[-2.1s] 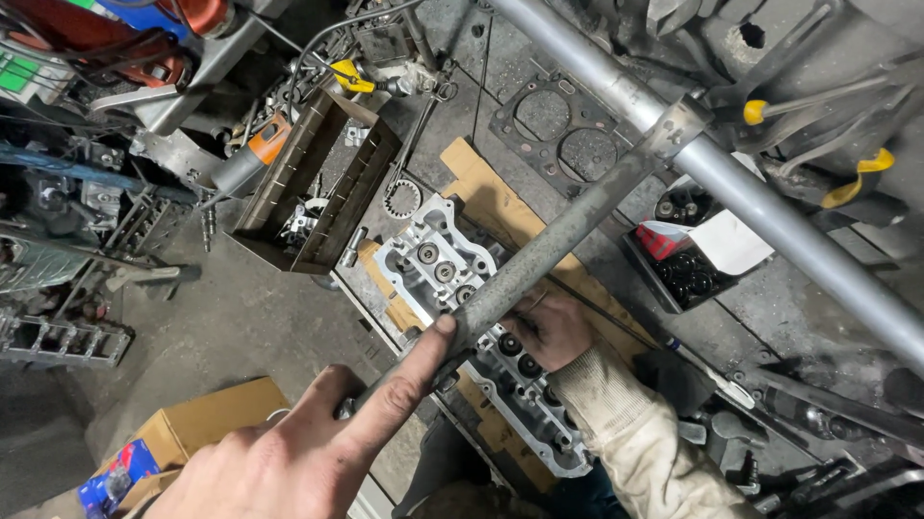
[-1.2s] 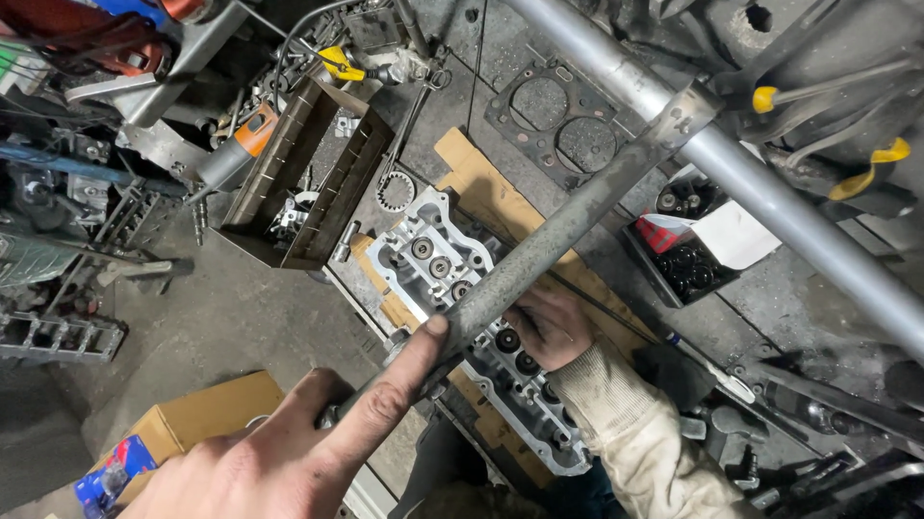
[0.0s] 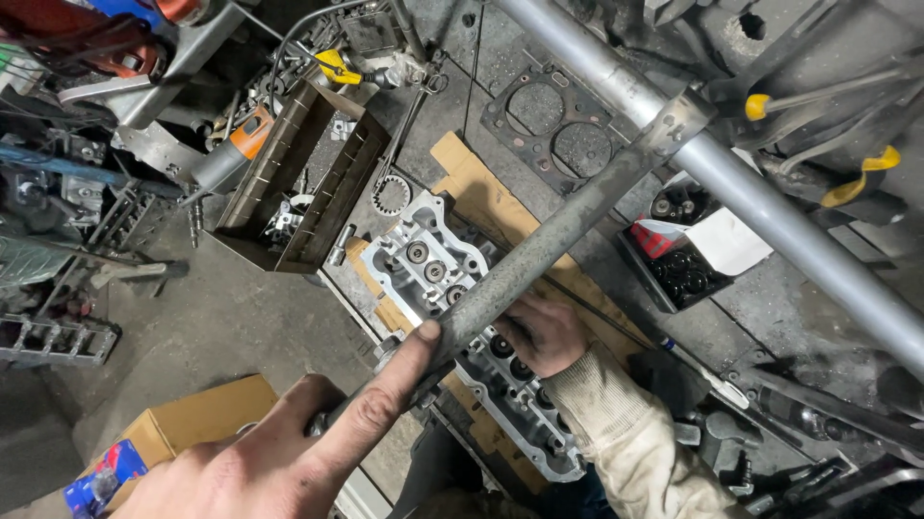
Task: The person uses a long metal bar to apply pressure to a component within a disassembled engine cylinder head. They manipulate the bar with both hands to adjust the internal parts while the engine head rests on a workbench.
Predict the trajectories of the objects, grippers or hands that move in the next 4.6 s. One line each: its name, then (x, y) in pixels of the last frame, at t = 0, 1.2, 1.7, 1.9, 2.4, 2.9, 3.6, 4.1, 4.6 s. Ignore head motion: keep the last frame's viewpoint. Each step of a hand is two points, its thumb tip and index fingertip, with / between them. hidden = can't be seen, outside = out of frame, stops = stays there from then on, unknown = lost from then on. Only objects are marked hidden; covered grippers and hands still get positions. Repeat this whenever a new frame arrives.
left hand: (356, 455)/(419, 352) (367, 425)/(417, 373) unknown

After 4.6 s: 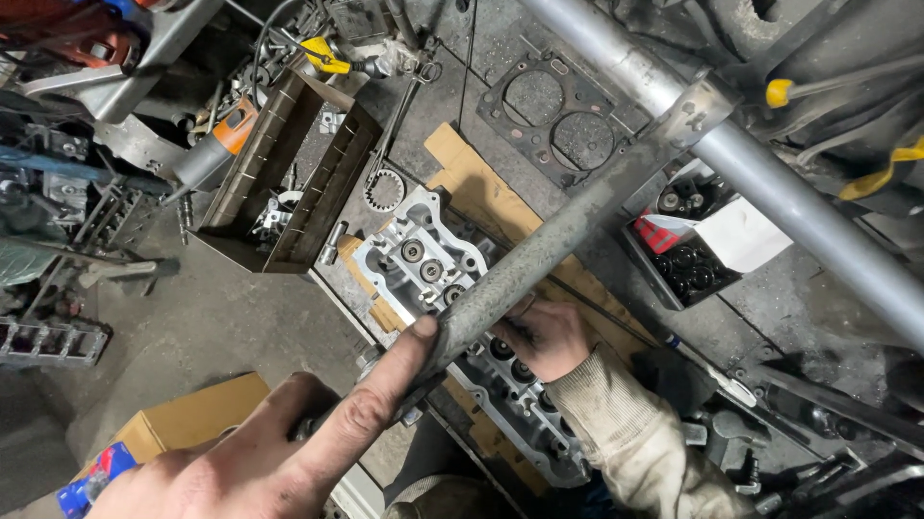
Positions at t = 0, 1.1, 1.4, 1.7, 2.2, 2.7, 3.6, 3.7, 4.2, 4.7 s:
long metal lever bar: (531, 259) (522, 269) (523, 262) (515, 262) (505, 261) (517, 249) (541, 248) (547, 247) (505, 289) (438, 256)
thin bent wire pick: hidden hidden hidden hidden hidden hidden hidden hidden (756, 299) (532, 155)
left hand: (305, 424)/(393, 351) (332, 429)/(361, 365) (323, 422)/(357, 368) (321, 419)/(347, 370) (322, 411)/(347, 353) (339, 423)/(392, 344) (350, 422)/(434, 324) (348, 433)/(429, 325) (384, 403)/(444, 314) (325, 406)/(375, 271)
right hand: (494, 325)/(493, 311) (499, 331)/(492, 318) (496, 333)/(491, 320) (494, 333)/(492, 324) (491, 332)/(492, 321) (496, 325)/(494, 314) (497, 322)/(497, 310) (506, 322)/(505, 309) (733, 242)/(685, 194) (552, 144)/(501, 103)

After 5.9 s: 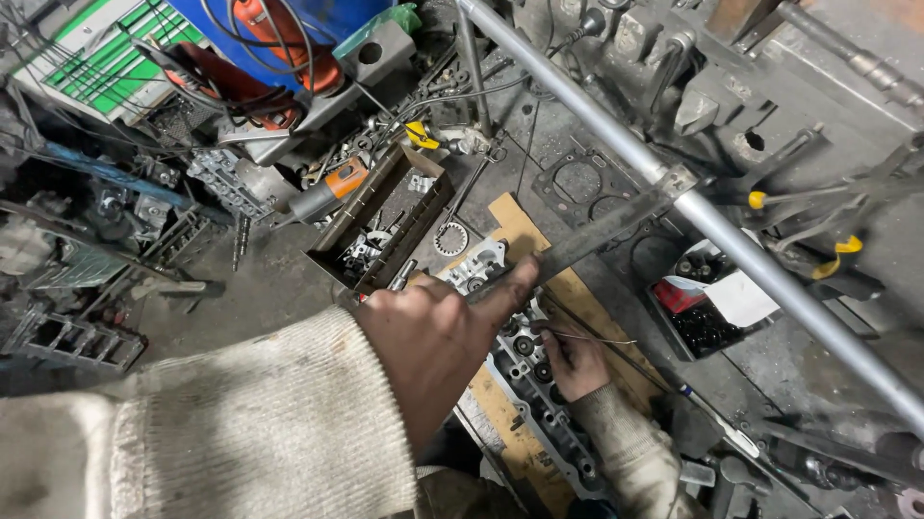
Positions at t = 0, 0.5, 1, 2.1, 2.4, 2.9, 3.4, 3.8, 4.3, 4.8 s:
long metal lever bar: (575, 248) (570, 250) (570, 254) (576, 256) (579, 265) (559, 269) stops
thin bent wire pick: (585, 337) (594, 349) (560, 365) (621, 313) (579, 333) (571, 329) (570, 348) (552, 338) (558, 322) (560, 318)
left hand: (465, 334)/(526, 261) (468, 342)/(518, 268) (476, 353)/(524, 270) (427, 324)/(512, 285) (417, 355)/(506, 297) (402, 370)/(491, 297) (408, 376)/(485, 305) (409, 382)/(482, 308) (410, 388)/(484, 309) (403, 389)/(482, 311)
right hand: (547, 333)/(540, 324) (550, 329)/(540, 313) (517, 345)/(519, 321) (577, 329)/(571, 328) (544, 340)/(542, 332) (540, 337)/(540, 331) (533, 336)/(537, 330) stops

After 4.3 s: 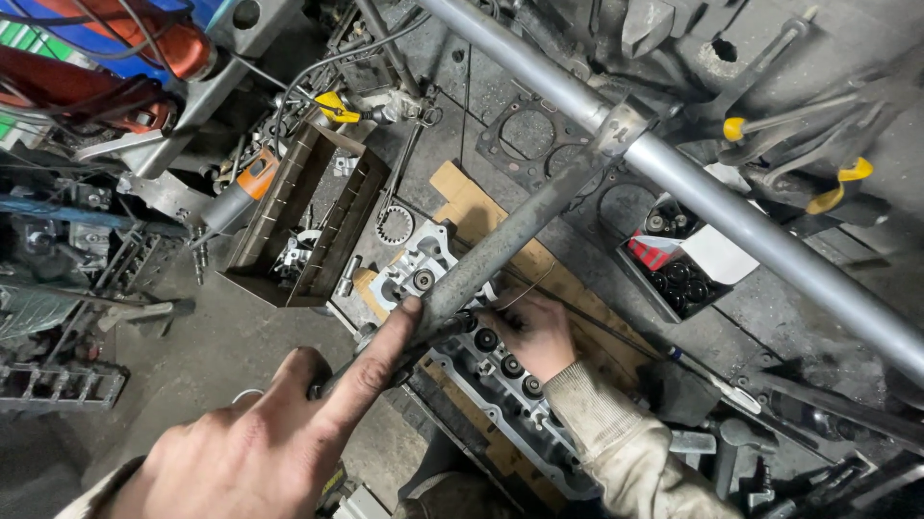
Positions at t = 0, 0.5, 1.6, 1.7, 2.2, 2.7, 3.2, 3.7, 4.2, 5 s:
long metal lever bar: (488, 257) (487, 254) (524, 280) (525, 282) (505, 276) (494, 252) (491, 260) (497, 258) (512, 268) (517, 261)
thin bent wire pick: (513, 301) (515, 296) hidden hidden hidden (506, 320) (506, 325) (510, 328) hidden hidden
left hand: (313, 438)/(391, 325) (306, 440)/(391, 327) (373, 436)/(405, 382) (370, 435)/(404, 389) (345, 419)/(387, 349) (322, 423)/(397, 315) (334, 423)/(403, 316) (327, 423)/(400, 330) (399, 450)/(403, 343) (353, 423)/(402, 347)
right hand: (483, 315)/(495, 309) (483, 317)/(493, 309) (503, 345)/(503, 331) (504, 346)/(502, 329) (495, 325)/(496, 311) (490, 323)/(494, 311) (489, 325)/(493, 314) (491, 327)/(499, 317) (493, 339)/(500, 330) (493, 337)/(497, 324)

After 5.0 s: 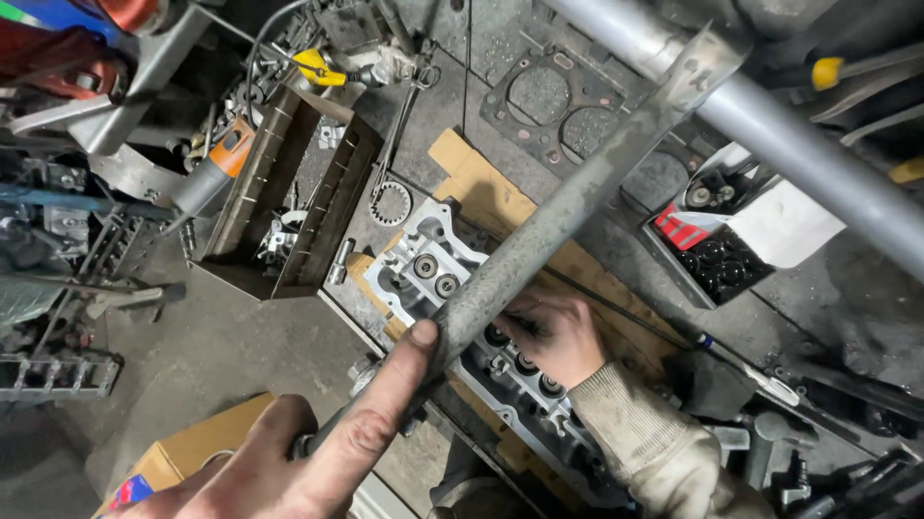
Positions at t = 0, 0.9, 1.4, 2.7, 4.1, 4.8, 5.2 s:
long metal lever bar: (534, 242) (489, 237) (407, 168) (421, 213) (444, 224) (446, 229) (439, 233)
thin bent wire pick: hidden (715, 330) (591, 82) (548, 290) (510, 312) (509, 319) (518, 315)
aluminium cylinder head: (495, 356) (495, 356) (495, 356) (495, 356) (479, 382) (462, 398) (460, 389)
left hand: (348, 440)/(401, 349) (320, 378)/(383, 286) (301, 308)/(372, 170) (238, 437)/(363, 245) (282, 379)/(366, 273) (283, 370)/(370, 269) (289, 387)/(366, 271)
right hand: (501, 322)/(505, 309) (677, 285)/(767, 172) (511, 140)/(584, 36) (506, 283)/(506, 277) (461, 305)/(452, 282) (455, 308)/(452, 275) (463, 305)/(458, 277)

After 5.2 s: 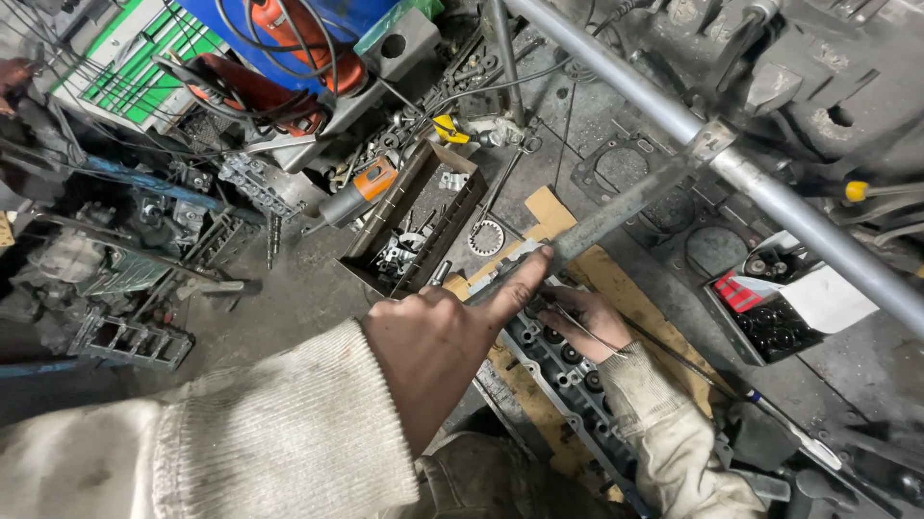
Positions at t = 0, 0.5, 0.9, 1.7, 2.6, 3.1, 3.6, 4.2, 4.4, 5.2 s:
long metal lever bar: (589, 231) (590, 236) (592, 235) (594, 235) (599, 241) (598, 237) (597, 236) (573, 243) (592, 227) (588, 231)
thin bent wire pick: (588, 332) (622, 274) (602, 277) (613, 276) (620, 276) (594, 328) (600, 326) (619, 292) (619, 290) (608, 288)
aluminium cylinder head: (557, 360) (560, 368) (560, 368) (560, 368) (560, 368) (564, 369) (569, 367) (572, 343) stops
left hand: (467, 317)/(536, 248) (458, 314)/(531, 254) (462, 320)/(535, 260) (481, 332)/(544, 264) (479, 342)/(551, 262) (478, 337)/(545, 263) (471, 329)/(538, 263) (421, 344)/(501, 273) (419, 310)/(509, 264) (431, 318)/(509, 271)
right hand: (543, 316)/(540, 294) (583, 290)/(577, 297) (572, 295)/(571, 303) (579, 293)/(579, 292) (582, 294)/(579, 295) (558, 315)/(552, 298) (555, 314)/(551, 295) (578, 293)/(572, 301) (570, 295)/(566, 287) (569, 291)/(565, 292)

